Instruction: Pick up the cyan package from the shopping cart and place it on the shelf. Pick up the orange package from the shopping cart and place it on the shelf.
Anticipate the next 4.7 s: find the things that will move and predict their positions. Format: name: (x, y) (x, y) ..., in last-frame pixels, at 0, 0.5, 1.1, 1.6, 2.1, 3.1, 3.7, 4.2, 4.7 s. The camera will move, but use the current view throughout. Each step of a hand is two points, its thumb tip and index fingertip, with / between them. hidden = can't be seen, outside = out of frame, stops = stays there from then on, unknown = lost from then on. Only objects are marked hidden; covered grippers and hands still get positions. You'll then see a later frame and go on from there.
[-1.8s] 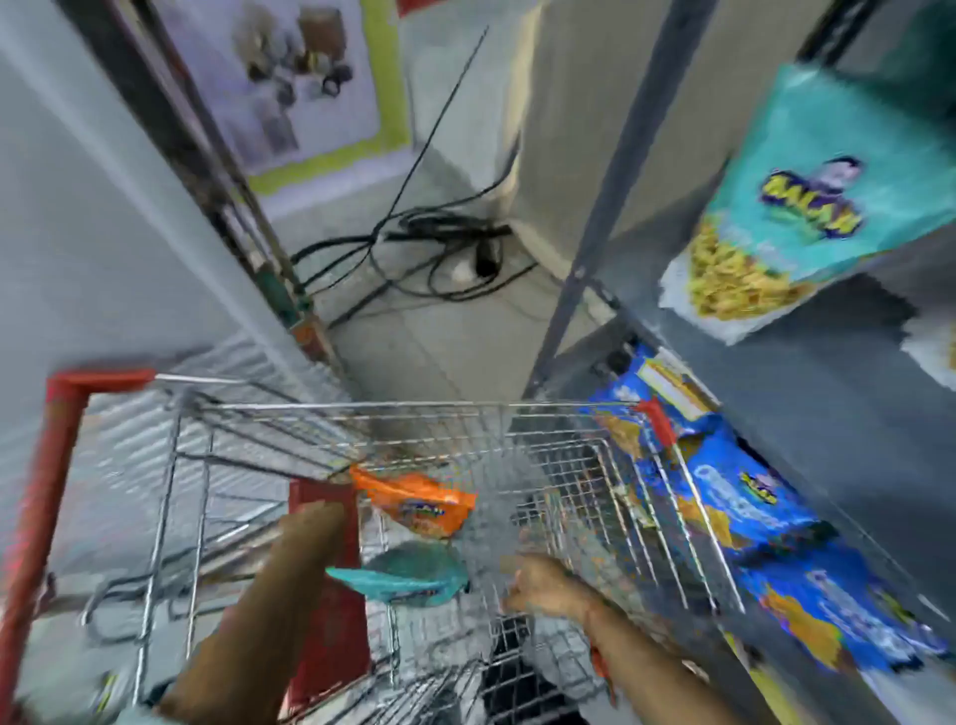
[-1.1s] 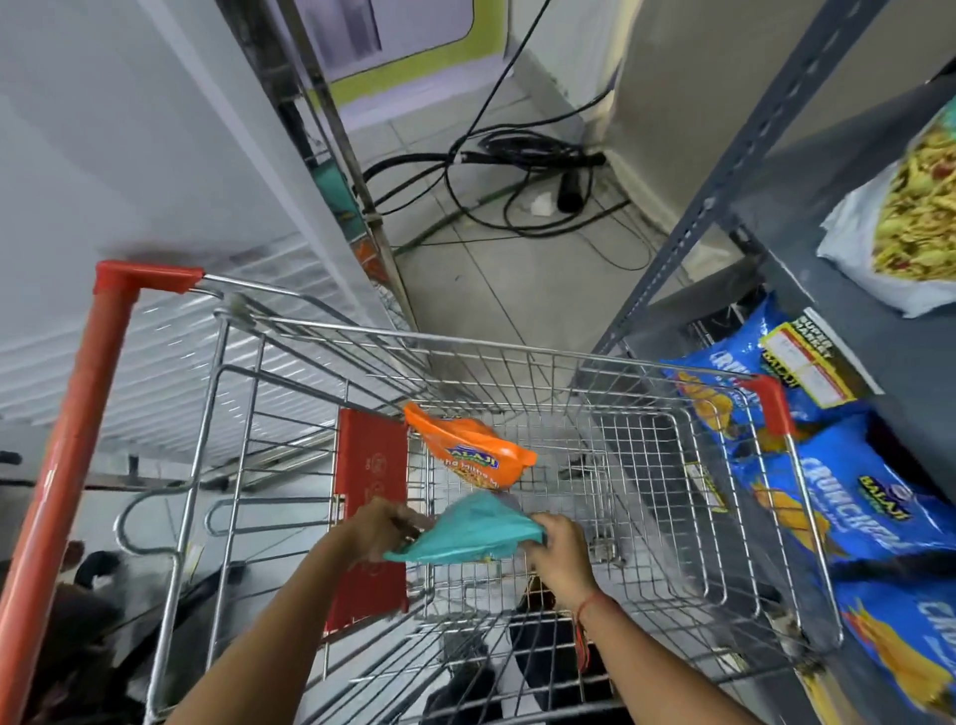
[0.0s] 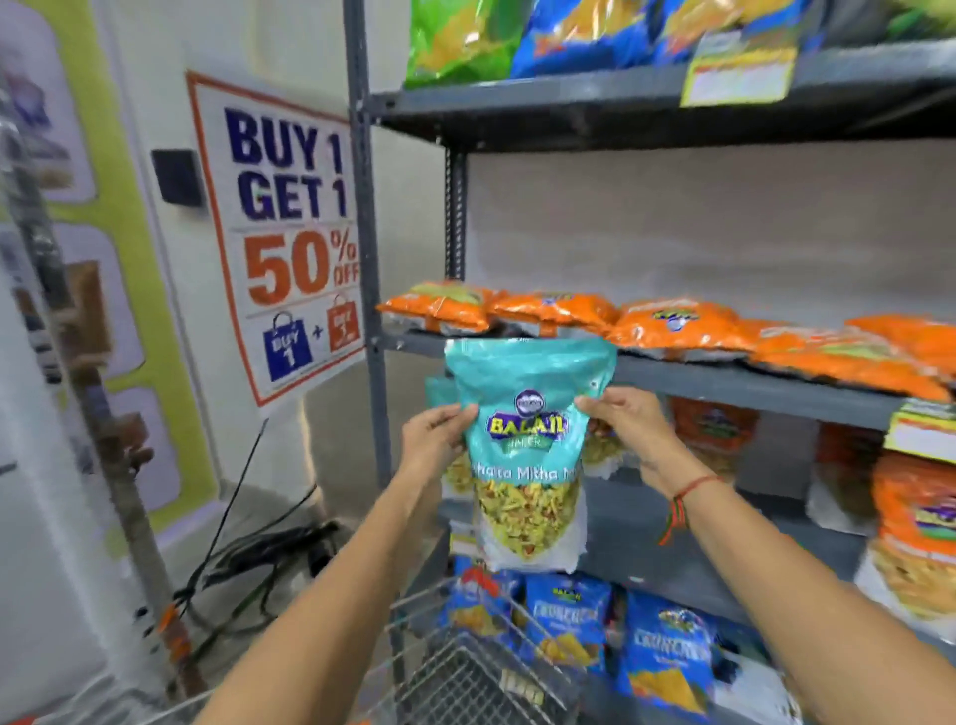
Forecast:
cyan Balaji snack package: (527, 448) (597, 375) (598, 478) (596, 459) (604, 455) hidden hidden (598, 457) (598, 457)
orange Balaji snack package: outside outside outside outside outside outside outside (406, 654) (611, 488)
left hand: (478, 415)/(480, 418) (552, 322)/(549, 324) (561, 445)/(555, 450) (570, 434)/(565, 436) (554, 420)/(546, 418) outside outside (359, 647)/(353, 673) (553, 432)/(550, 448)
right hand: (573, 403)/(574, 412) (660, 326)/(657, 335) (641, 451)/(642, 453) (631, 439)/(631, 441) (638, 419)/(651, 428) outside/(379, 724) outside (451, 651)/(467, 673) (679, 457)/(682, 485)

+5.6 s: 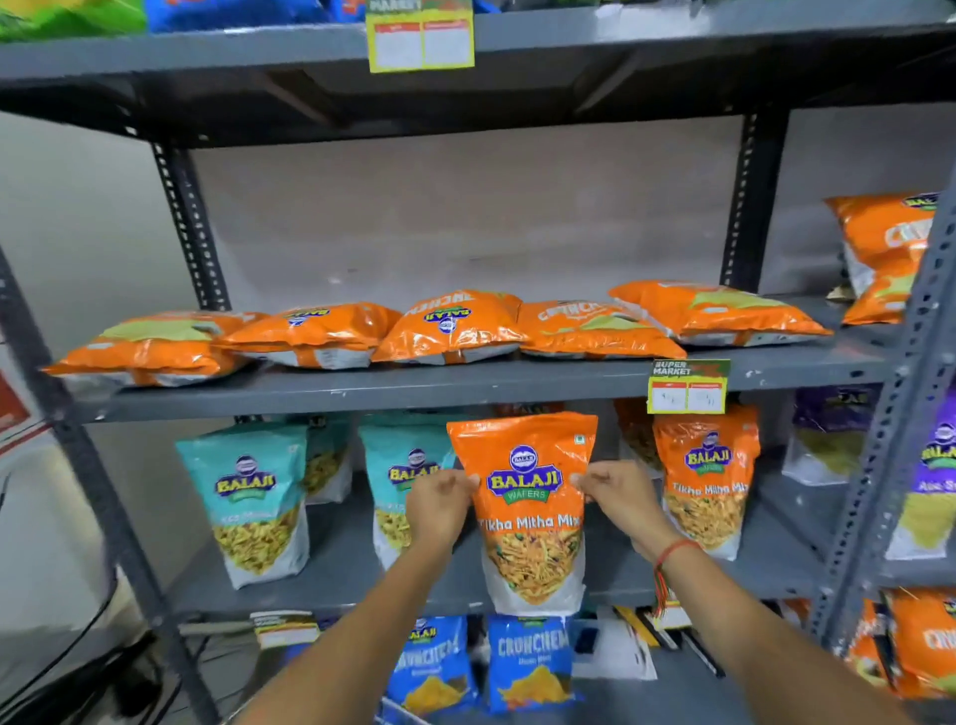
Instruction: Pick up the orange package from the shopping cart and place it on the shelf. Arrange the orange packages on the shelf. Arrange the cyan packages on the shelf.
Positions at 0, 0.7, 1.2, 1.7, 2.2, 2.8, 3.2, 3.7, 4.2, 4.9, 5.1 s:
orange Balaji snack package: (527, 510) (548, 480) (541, 487) (535, 489) stops
orange Balaji snack package: (707, 478) (707, 478) (707, 478) (707, 478) (707, 478) (697, 483) (694, 481) (686, 497) stops
left hand: (474, 475)/(478, 495) (510, 461)/(514, 467) (531, 551)/(515, 530) (523, 543)/(504, 529) (597, 516)/(589, 510) (686, 538)/(664, 515) (686, 530)/(656, 514) (527, 577)/(509, 559) (392, 563)/(369, 550) (403, 547)/(389, 518) (396, 545)/(377, 516)
right hand: (570, 473)/(579, 500) (580, 460)/(582, 475) (563, 550)/(565, 519) (554, 545)/(560, 513) (665, 530)/(681, 512) (711, 548)/(716, 516) (704, 543)/(719, 504) (587, 570)/(613, 551) (446, 576)/(468, 539) (424, 557)/(435, 531) (420, 555)/(443, 519)

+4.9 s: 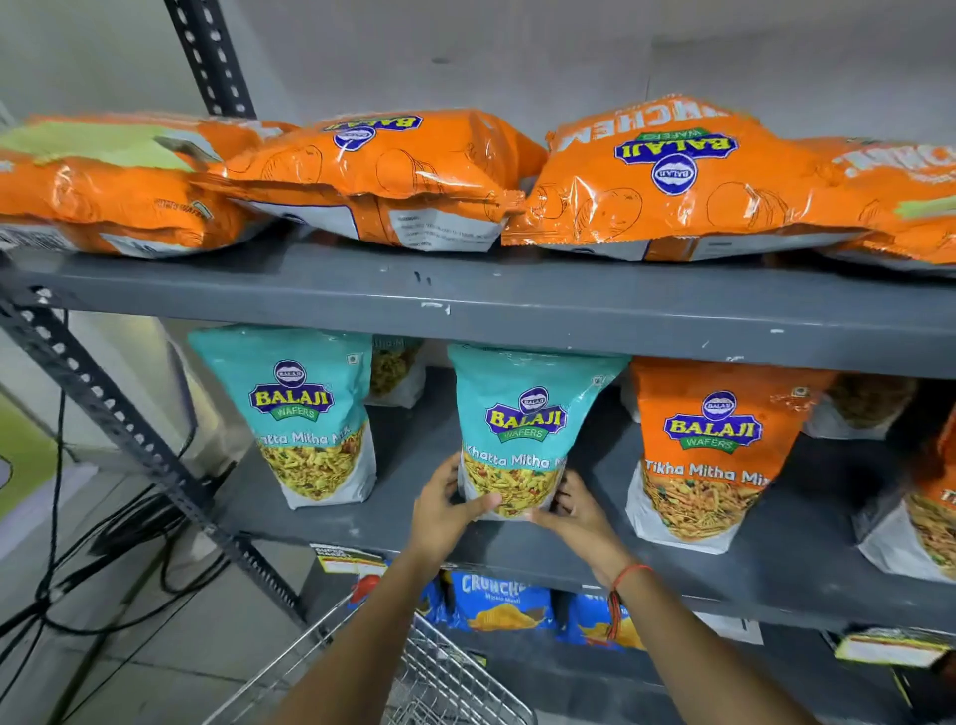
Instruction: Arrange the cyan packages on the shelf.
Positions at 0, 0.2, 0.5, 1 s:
left hand: (499, 505)/(481, 463) (492, 505)/(464, 456) (386, 547)/(350, 516) (291, 504)/(250, 472)
right hand: (524, 516)/(539, 484) (520, 517)/(551, 468) (463, 569)/(500, 536) (342, 504)/(382, 448)

